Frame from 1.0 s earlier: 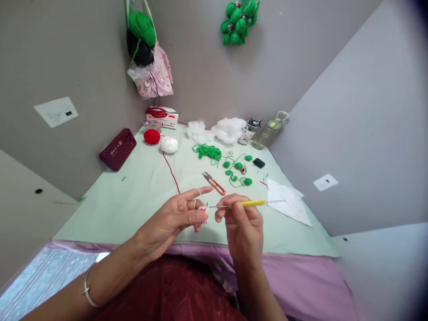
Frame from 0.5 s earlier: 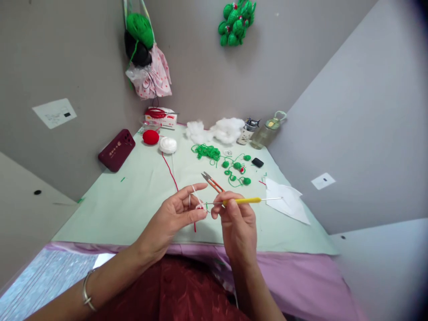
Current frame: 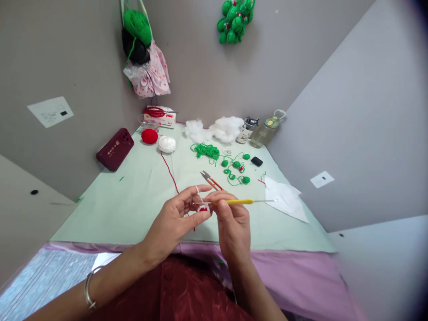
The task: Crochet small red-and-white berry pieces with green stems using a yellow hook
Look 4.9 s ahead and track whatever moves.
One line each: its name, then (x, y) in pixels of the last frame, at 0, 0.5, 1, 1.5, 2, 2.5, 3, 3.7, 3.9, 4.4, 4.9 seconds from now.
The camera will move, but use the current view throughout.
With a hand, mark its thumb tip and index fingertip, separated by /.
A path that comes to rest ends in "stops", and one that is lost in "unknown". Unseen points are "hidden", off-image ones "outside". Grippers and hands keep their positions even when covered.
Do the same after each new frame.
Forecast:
yellow crochet hook: (237, 202) (230, 207) (216, 201) (195, 208) (183, 185) (192, 182) (192, 181) (193, 179) (196, 173) (220, 173) (212, 174)
red-and-white crochet piece: (203, 210) (200, 209) (190, 204) (181, 198) (174, 189) (181, 187) (181, 187) (182, 184) (183, 176) (202, 168) (198, 175)
orange thread snips: (212, 182) (212, 182) (212, 182) (212, 179) (209, 187) (202, 195) (200, 194) (198, 193) (215, 181) (221, 167) (221, 167)
left hand: (212, 210)/(211, 188) (202, 196)/(204, 189) (197, 191)/(193, 190) (186, 189)/(185, 184) (178, 184)/(176, 177) (185, 185)/(182, 182) (185, 185)/(185, 181) (186, 183)/(182, 183) (187, 174)/(184, 173) (204, 162)/(200, 163) (202, 171)/(199, 165)
right hand: (220, 199)/(213, 202) (208, 201)/(200, 200) (196, 208)/(194, 216) (210, 186)/(210, 181) (213, 184)/(206, 193) (206, 193)/(200, 206) (205, 190)/(199, 203) (204, 192)/(202, 199) (208, 186)/(210, 179) (206, 166)/(200, 165) (197, 172)/(198, 172)

